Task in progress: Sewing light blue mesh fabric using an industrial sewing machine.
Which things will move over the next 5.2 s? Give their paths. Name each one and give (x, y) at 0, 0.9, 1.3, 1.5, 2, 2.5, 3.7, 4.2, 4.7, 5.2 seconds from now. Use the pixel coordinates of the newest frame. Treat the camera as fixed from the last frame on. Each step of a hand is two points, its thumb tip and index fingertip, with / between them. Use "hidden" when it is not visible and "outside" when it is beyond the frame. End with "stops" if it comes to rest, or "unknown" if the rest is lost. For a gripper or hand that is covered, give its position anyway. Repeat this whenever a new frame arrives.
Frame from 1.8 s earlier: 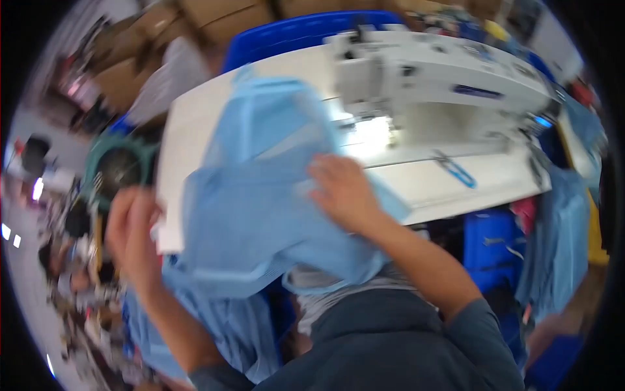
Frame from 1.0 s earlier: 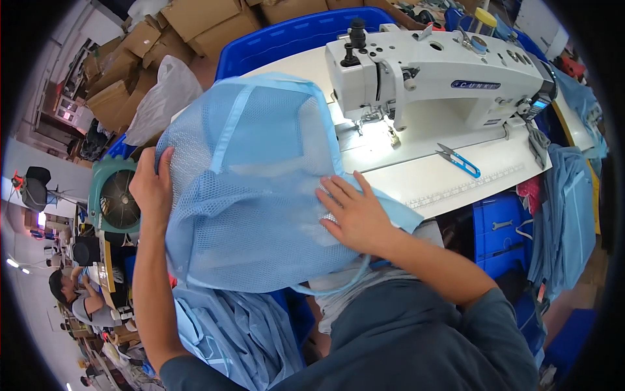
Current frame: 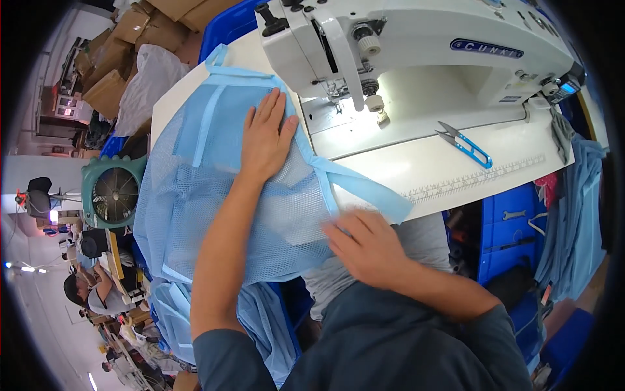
light blue mesh bag with fabric trim: (239, 181) (249, 187) (257, 189) (261, 181) (260, 176) (256, 158) (245, 162) (266, 168) (253, 162) (253, 162)
left hand: (294, 117)/(280, 93) (294, 118)/(287, 86) (324, 124)/(310, 96) (335, 117)/(321, 94) (332, 118)/(324, 101) (328, 99)/(330, 83) (313, 102)/(316, 82) (192, 289)/(188, 281) (239, 325)/(230, 322) (298, 299)/(295, 293)
right hand: (337, 254)/(326, 225) (339, 290)/(337, 291) (353, 304)/(349, 302) (372, 284)/(374, 283) (342, 211)/(341, 178) (349, 178)/(350, 144) (336, 163)/(338, 131) (369, 126)/(364, 103) stops

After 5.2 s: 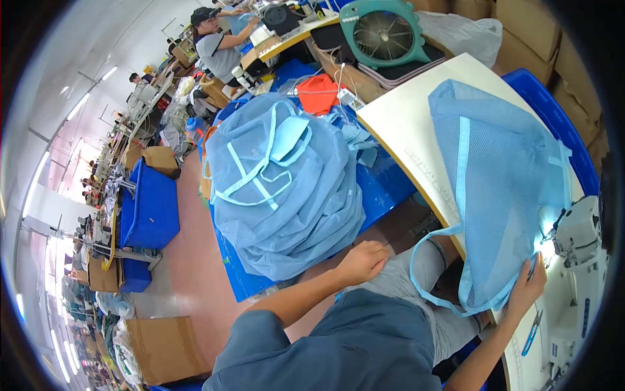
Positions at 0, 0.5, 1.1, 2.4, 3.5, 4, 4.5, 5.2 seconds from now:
left hand: (384, 261)/(388, 256) (312, 204)/(307, 187) (400, 271)/(404, 266) (474, 337)/(464, 329) (327, 170)/(320, 159) (414, 263)/(419, 255) (420, 262)/(422, 241) (422, 262)/(423, 240)
right hand: (531, 263)/(541, 253) (534, 260)/(543, 249) (532, 282)/(544, 277) (532, 312)/(532, 307) stops

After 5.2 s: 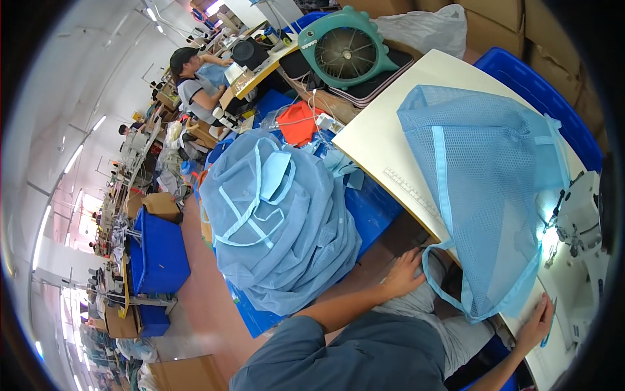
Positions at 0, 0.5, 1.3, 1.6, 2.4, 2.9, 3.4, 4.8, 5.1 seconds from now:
left hand: (424, 275)/(422, 252) (421, 230)/(425, 230) (452, 230)/(455, 225) (458, 237)/(461, 230) (289, 252)/(283, 232) (249, 250)/(246, 235) (252, 251)/(252, 237) (264, 245)/(261, 239) (296, 270)/(285, 239)
right hand: (545, 302)/(545, 296) (545, 317)/(547, 312) (545, 320)/(546, 316) (545, 313)/(547, 309) (369, 310)/(371, 301) (332, 253)/(343, 252) (303, 254)/(320, 232) (379, 262)/(379, 263) (383, 262)/(381, 263)

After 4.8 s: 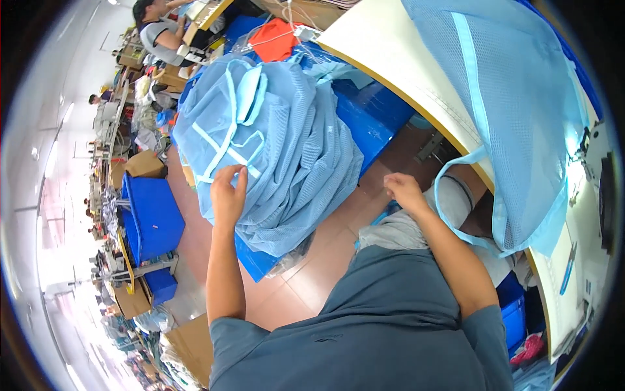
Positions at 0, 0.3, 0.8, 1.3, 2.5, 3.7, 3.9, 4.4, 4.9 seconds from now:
stack of light blue mesh bags: (269, 152) (269, 152) (269, 152) (269, 152) (269, 152) (278, 134) (289, 124) stops
left hand: (248, 172)/(243, 166) (290, 197)/(272, 162) (286, 197)/(270, 163) (290, 198)/(273, 165) (289, 195)/(276, 163) (244, 188)/(246, 171) (335, 105)/(338, 95) (551, 174)/(555, 170) (550, 172)/(560, 169)
right hand: (385, 180)/(384, 180) (389, 179)/(387, 180) (389, 178)/(384, 179) (390, 180)/(386, 181) (392, 179)/(387, 181) (306, 200)/(318, 184) (395, 257)/(396, 247) (544, 226)/(560, 221) (511, 244)/(507, 244)

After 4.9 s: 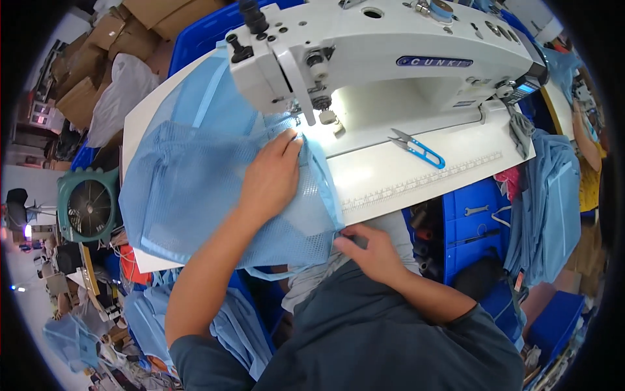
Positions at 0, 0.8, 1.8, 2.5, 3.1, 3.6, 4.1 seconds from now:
light blue mesh bag with fabric trim: (225, 171) (236, 174) (253, 151) (249, 149) (260, 155) (255, 160) (244, 170)
left hand: (294, 160)/(298, 141) (269, 109)/(273, 89) (292, 106)/(274, 82) (292, 101)/(278, 84) (290, 108)/(280, 83) (282, 119)/(278, 111) (300, 173)/(299, 153)
right hand: (334, 245)/(340, 240) (339, 246)/(340, 252) (344, 230)/(341, 226) (340, 231)/(335, 211) (342, 232)/(337, 217) (341, 231)/(339, 223) (345, 226)/(343, 216)

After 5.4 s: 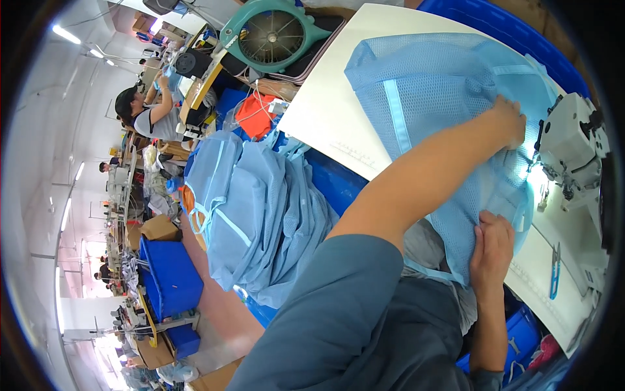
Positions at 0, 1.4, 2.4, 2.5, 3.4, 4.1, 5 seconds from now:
left hand: (519, 140)/(518, 119) (490, 205)/(511, 198) (505, 132)/(506, 112) (506, 131)/(506, 115) (490, 198)/(510, 192) (488, 201)/(509, 193) (516, 196)/(507, 205)
right hand: (482, 229)/(484, 224) (498, 257)/(502, 265) (482, 221)/(494, 198) (479, 220)/(493, 197) (500, 264)/(503, 263) (511, 235)/(493, 251) (475, 262)/(477, 267)

